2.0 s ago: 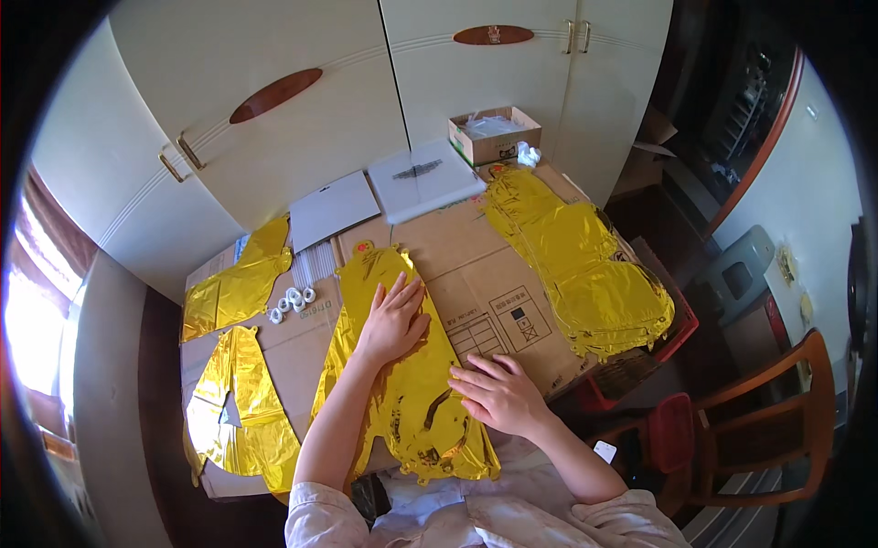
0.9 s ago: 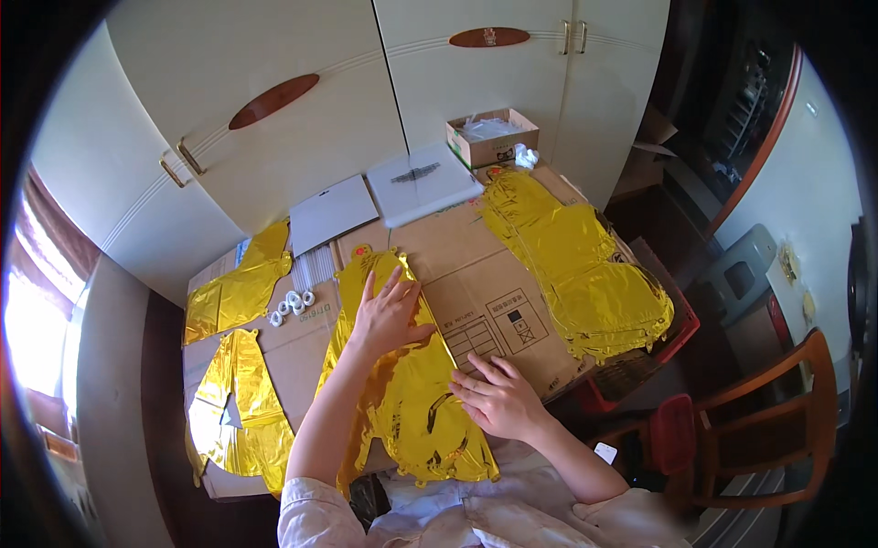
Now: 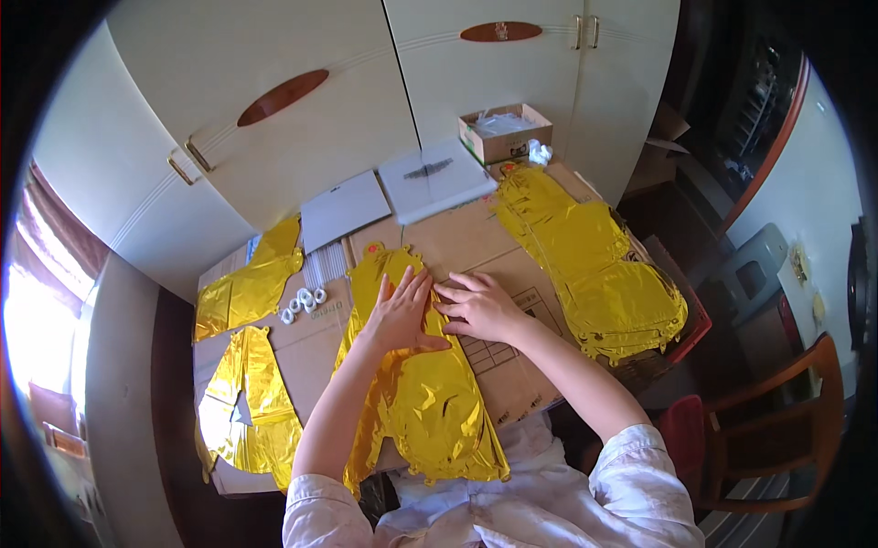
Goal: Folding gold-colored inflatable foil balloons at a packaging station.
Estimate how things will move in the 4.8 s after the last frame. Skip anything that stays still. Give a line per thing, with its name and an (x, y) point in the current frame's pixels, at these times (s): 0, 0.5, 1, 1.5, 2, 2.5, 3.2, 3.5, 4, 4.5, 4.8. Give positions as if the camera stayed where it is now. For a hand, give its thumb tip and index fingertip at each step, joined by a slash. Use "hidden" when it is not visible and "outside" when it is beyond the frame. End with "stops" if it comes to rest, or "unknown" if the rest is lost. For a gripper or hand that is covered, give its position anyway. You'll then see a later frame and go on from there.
left hand: (446, 347)/(425, 275) (447, 349)/(426, 274) (449, 349)/(425, 274) (449, 344)/(425, 273) (446, 307)/(422, 269) (431, 278)/(413, 254) (450, 331)/(432, 279) unknown
right hand: (444, 332)/(440, 308) (475, 391)/(461, 347) (488, 410)/(470, 382) (491, 414)/(483, 397) (490, 414)/(482, 398) (489, 414)/(481, 399) (490, 412)/(483, 397) (487, 398)/(478, 386) (469, 321)/(452, 320) (491, 363)/(475, 363) (502, 382)/(485, 386)

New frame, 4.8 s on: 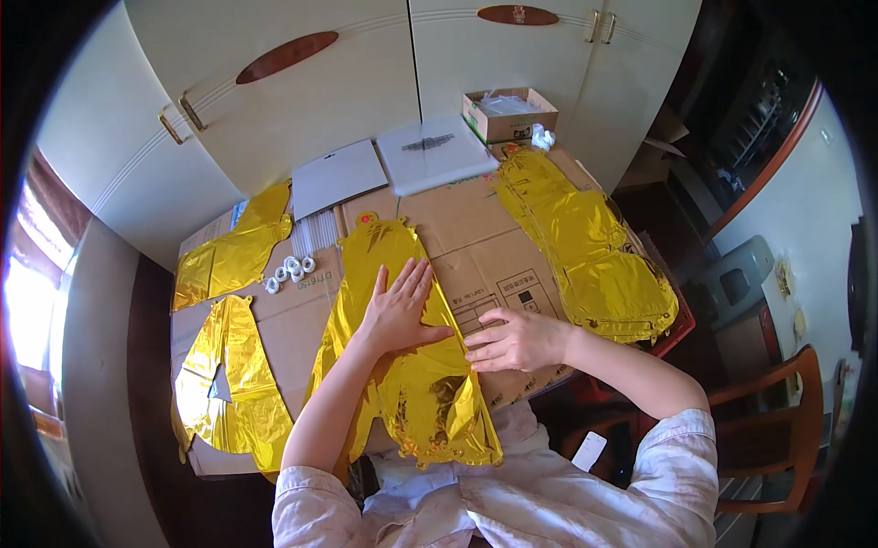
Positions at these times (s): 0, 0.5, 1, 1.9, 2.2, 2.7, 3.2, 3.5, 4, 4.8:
gold foil balloon: (410, 356) (412, 358) (392, 324) (412, 326) (415, 326) (411, 323) (410, 325) (392, 329) (406, 331) (430, 320)
right hand: (495, 364)/(477, 367) (502, 378)/(481, 381) (496, 381)/(478, 381) (493, 363)/(477, 358) (482, 325)/(473, 299) (439, 302)/(444, 258) (439, 303)/(442, 259) (417, 351)/(403, 311) (428, 364)/(412, 341) (436, 339)/(443, 318)

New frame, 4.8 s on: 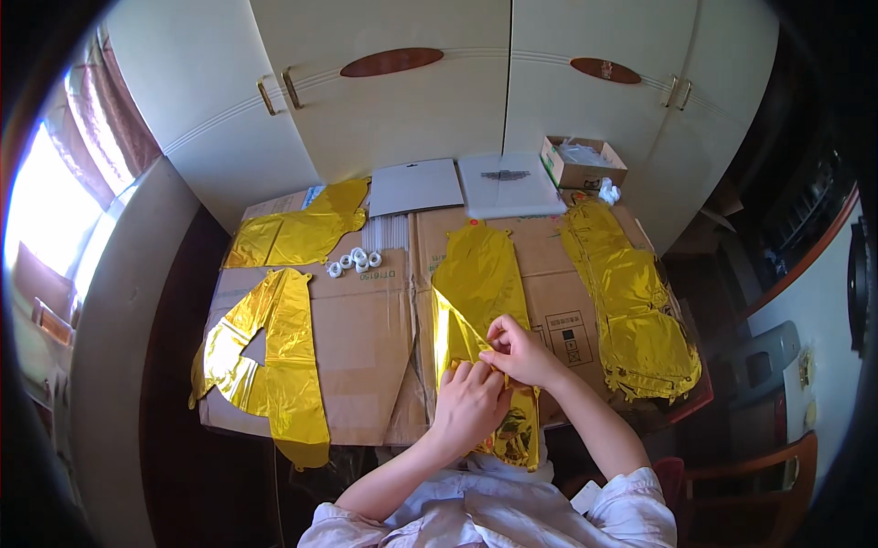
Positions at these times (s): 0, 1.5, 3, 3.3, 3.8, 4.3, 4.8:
right hand: (480, 355)/(489, 338) (503, 365)/(503, 367) (463, 411)/(458, 375) (472, 390)/(468, 360) unknown

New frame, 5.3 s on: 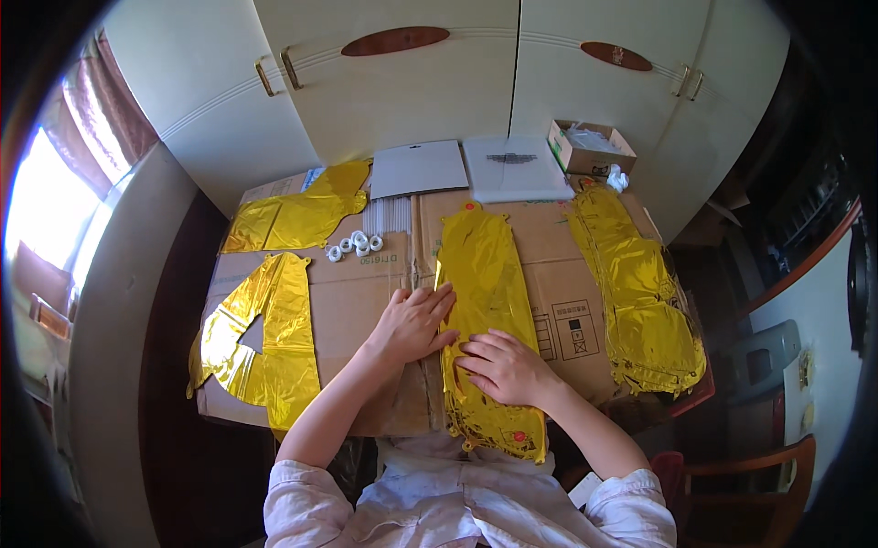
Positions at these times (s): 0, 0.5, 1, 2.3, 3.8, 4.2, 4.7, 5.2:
gold foil balloon: (487, 318) (491, 317) (489, 317) (486, 322) (487, 322) (493, 326) (493, 339) (499, 338)
left hand: (454, 335)/(450, 292) (450, 329)/(437, 268) (446, 342)/(440, 271) (446, 351)/(442, 273) (444, 262)/(434, 229) (451, 289)/(456, 258) (446, 351)/(455, 325) (442, 399)/(457, 365)
right hand: (473, 379)/(462, 361) (472, 380)/(459, 362) (473, 380)/(460, 362) (461, 402)/(442, 386) (463, 404)/(439, 389) (464, 404)/(443, 379) (509, 362)/(498, 346) (561, 406)/(549, 394)

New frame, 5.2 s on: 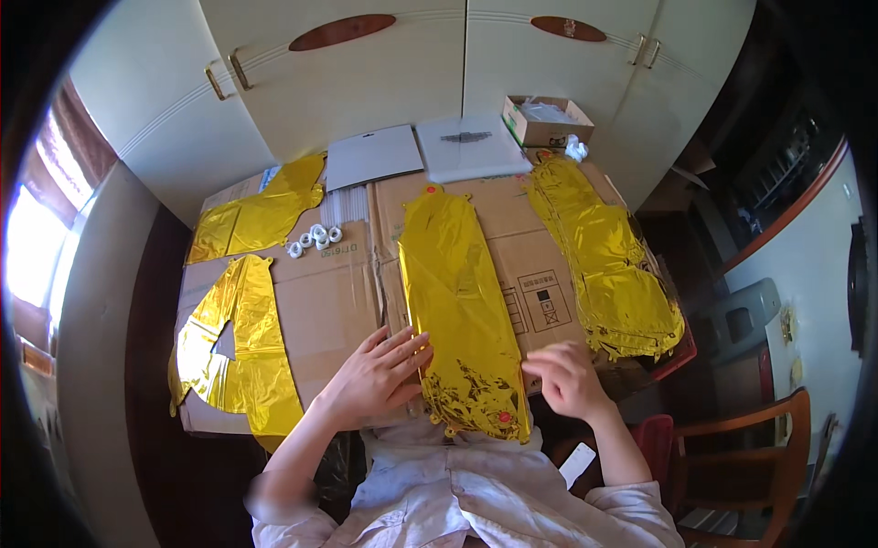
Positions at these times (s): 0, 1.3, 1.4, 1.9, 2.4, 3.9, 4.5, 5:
gold foil balloon: (460, 312) (470, 308) (469, 308) (477, 307) stops
white backing card with hang slot: (373, 156) (373, 156) (373, 156) (373, 156) (374, 151) (460, 262) (454, 277) (454, 275)
right hand: (540, 379)/(525, 368) (528, 415)/(525, 412) (528, 415)/(525, 412) (552, 384)/(535, 367) (552, 332)/(546, 314) (503, 262)/(510, 239) (503, 286)/(507, 260) (501, 327)/(488, 317)

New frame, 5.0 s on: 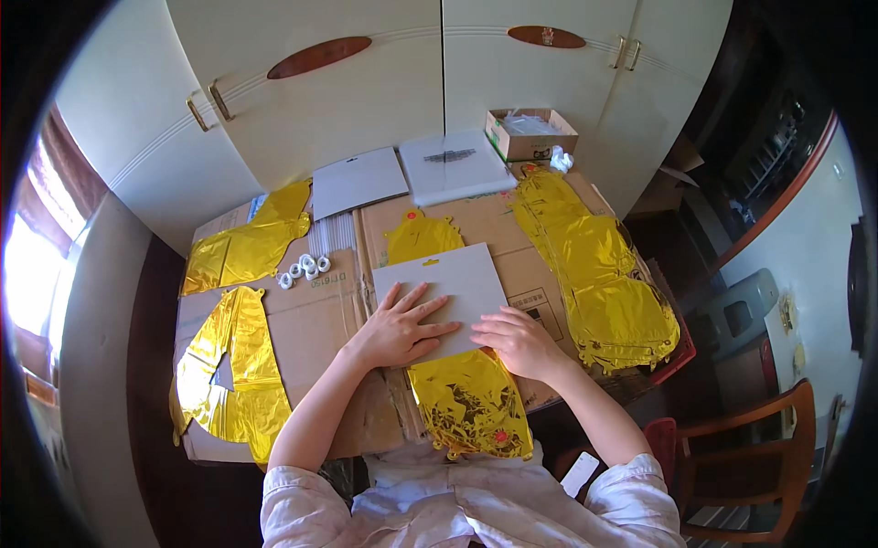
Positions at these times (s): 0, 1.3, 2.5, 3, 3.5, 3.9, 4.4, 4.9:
gold foil balloon: (460, 373) (444, 305) (437, 298) (437, 300) (435, 298) (439, 304) (468, 346) (467, 347)
white backing card with hang slot: (442, 301) (388, 284) (388, 314) (388, 314) (388, 314) (390, 327) (418, 367) (416, 367)
left hand: (438, 343)/(458, 325) (434, 341)/(442, 310) (489, 399)/(478, 345) unknown
right hand: (492, 349)/(478, 339) (468, 286)/(476, 286) (463, 290)/(472, 275) (472, 326)/(462, 254) (460, 312)/(451, 260) (450, 298)/(440, 256) (486, 346)/(482, 298) (484, 345)/(481, 294)

